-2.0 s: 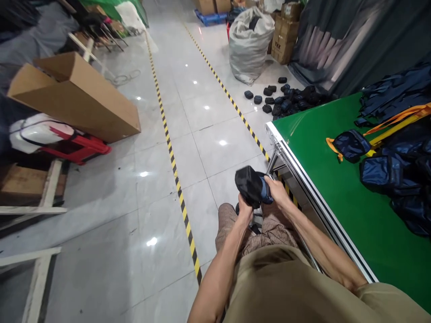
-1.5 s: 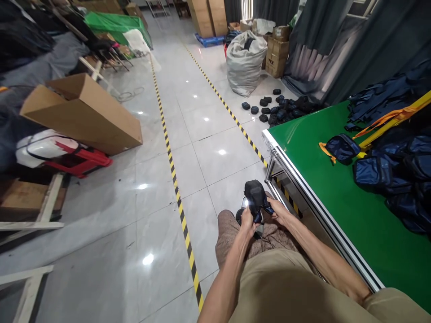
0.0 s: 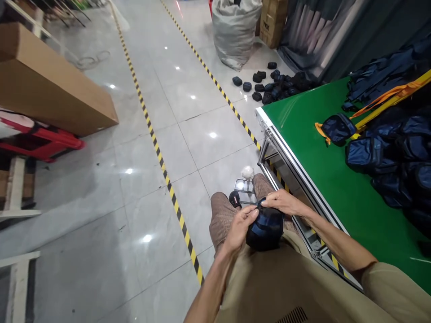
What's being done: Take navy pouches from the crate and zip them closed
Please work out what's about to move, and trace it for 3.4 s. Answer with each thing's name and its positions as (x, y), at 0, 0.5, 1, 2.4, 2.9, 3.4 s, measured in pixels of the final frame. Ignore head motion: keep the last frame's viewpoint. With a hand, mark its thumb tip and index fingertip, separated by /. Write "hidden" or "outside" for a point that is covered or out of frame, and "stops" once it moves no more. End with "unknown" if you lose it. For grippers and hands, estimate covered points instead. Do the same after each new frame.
navy zip pouch: (264, 228) (259, 225) (265, 222) (270, 210) (331, 60) hidden
left hand: (259, 211)/(261, 210) (243, 209)/(246, 213) (248, 213)/(251, 220) (251, 200)/(252, 194) unknown
right hand: (260, 203)/(275, 212) (267, 210)/(263, 207) (272, 193)/(274, 199) (278, 189)/(275, 191) (341, 130)/(353, 122) (338, 140)/(350, 135)

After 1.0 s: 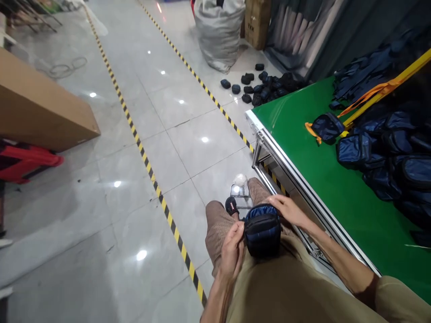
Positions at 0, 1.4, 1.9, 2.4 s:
navy zip pouch: (262, 231) (267, 215) (316, 60) hidden
left hand: (244, 224)/(247, 231) (247, 206)/(248, 200) unknown
right hand: (268, 199)/(270, 205) (274, 193)/(270, 195) (331, 129)/(342, 120) (329, 138)/(340, 133)

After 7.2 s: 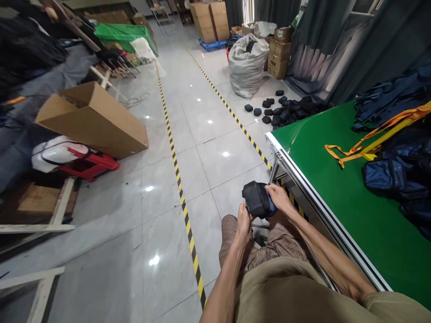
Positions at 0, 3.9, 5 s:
navy zip pouch: (259, 199) (280, 242) hidden
navy zip pouch: (384, 175) (384, 175) (370, 180)
right hand: (266, 186)/(269, 195) (285, 229)/(279, 228) (365, 181)/(375, 182)

